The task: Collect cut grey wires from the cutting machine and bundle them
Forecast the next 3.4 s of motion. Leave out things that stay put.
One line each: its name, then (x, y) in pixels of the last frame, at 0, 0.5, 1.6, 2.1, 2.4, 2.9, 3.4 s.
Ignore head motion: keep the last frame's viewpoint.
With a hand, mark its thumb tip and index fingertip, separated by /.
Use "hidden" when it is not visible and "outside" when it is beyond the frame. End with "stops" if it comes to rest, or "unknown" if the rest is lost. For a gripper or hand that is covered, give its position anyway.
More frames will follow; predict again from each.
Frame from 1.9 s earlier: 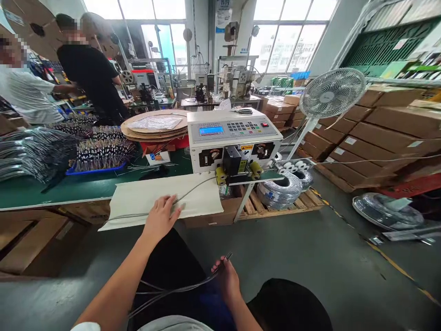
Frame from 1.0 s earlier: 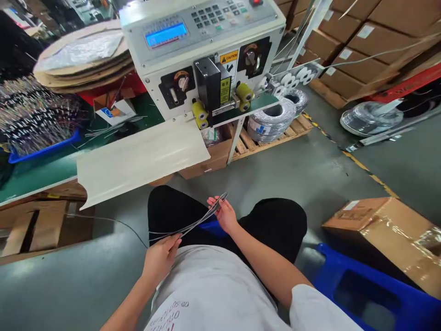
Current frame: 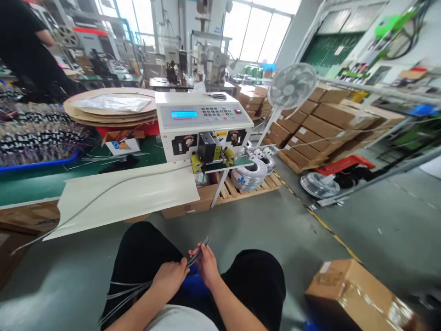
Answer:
bundle of cut grey wires: (153, 283) (175, 272) (191, 261) (186, 268) (185, 268) (170, 273) (165, 275)
left hand: (187, 269)/(185, 265) (178, 241)/(183, 231) unknown

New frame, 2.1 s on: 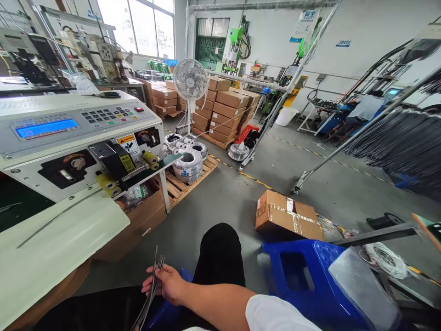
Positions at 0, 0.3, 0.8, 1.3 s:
bundle of cut grey wires: (147, 305) (146, 306) outside outside

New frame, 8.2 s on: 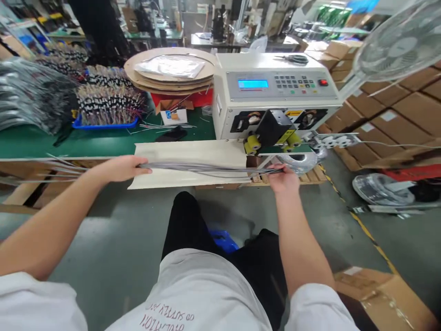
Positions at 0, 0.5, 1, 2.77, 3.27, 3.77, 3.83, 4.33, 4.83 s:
bundle of cut grey wires: (186, 167) (225, 169) (210, 169) stops
long grey supply wire: (396, 144) (396, 144) (396, 144) outside outside outside outside outside outside
left hand: (149, 171)/(143, 168) (160, 177)/(158, 174) (284, 196)/(280, 192) outside/(429, 182) outside outside outside (434, 179)/(427, 181) (429, 181)/(417, 181)
right hand: (283, 166)/(288, 166) (274, 175)/(275, 174) (389, 266)/(379, 265) outside outside outside outside outside outside

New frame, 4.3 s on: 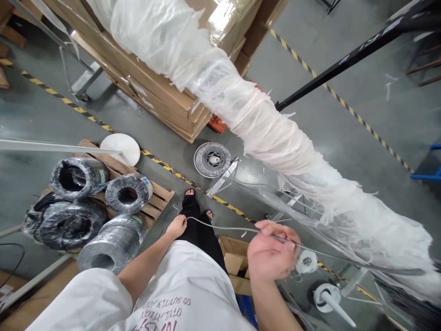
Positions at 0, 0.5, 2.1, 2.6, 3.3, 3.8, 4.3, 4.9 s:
long grey supply wire: (231, 229) (243, 216) hidden hidden hidden hidden hidden outside
right hand: (289, 243)/(284, 228) (227, 219)/(217, 213) unknown

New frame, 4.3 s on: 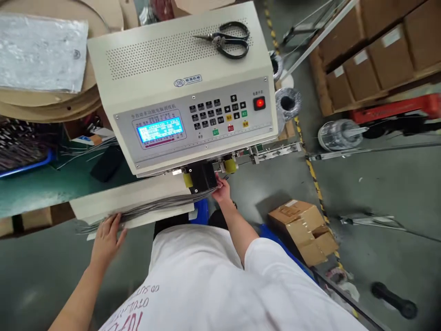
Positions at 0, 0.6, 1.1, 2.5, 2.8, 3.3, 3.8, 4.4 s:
bundle of cut grey wires: (152, 207) (166, 236) (175, 241) (182, 270) (178, 272) (193, 258) (183, 235) (189, 231)
left hand: (126, 230)/(122, 213) (113, 257)/(109, 255) (140, 282)/(149, 268) (219, 306)/(236, 291) (223, 288)/(233, 279) (195, 264)/(202, 245) (183, 238)/(182, 236) (186, 238)/(184, 233)
right hand: (220, 178)/(219, 174) (235, 216)/(236, 208) (223, 228)/(223, 225) (210, 263)/(205, 265) (205, 267)/(201, 269) (216, 251)/(218, 251) (213, 219)/(211, 217) (214, 215)/(213, 212)

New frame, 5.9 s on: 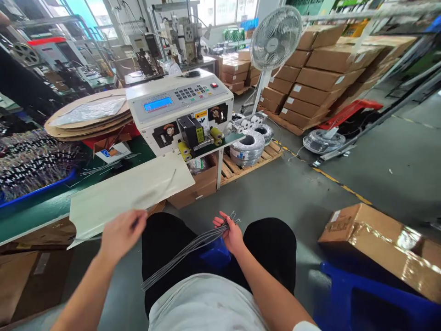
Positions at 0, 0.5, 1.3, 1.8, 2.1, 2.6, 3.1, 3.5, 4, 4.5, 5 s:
bundle of cut grey wires: (185, 253) (195, 245) (200, 252) (186, 259) (181, 257) (181, 258) (193, 250) (191, 253) (197, 250) (185, 259) (184, 260)
cut grey wire: (114, 228) (118, 278) hidden hidden hidden hidden hidden hidden hidden hidden hidden
cut grey wire: hidden hidden (148, 198) (148, 198) (91, 219) (78, 233) (109, 262) hidden hidden hidden hidden
left hand: (149, 215)/(149, 214) (192, 249)/(193, 252) (226, 226)/(233, 218) unknown
right hand: (226, 214)/(220, 211) (225, 221)/(218, 214) (220, 229)/(217, 231) (214, 232)/(209, 237) (214, 225)/(207, 225) (215, 226)/(208, 225) (213, 228)/(205, 223) (217, 226)/(215, 227) (229, 212)/(225, 206) (227, 215)/(224, 210) (225, 215)/(220, 210)

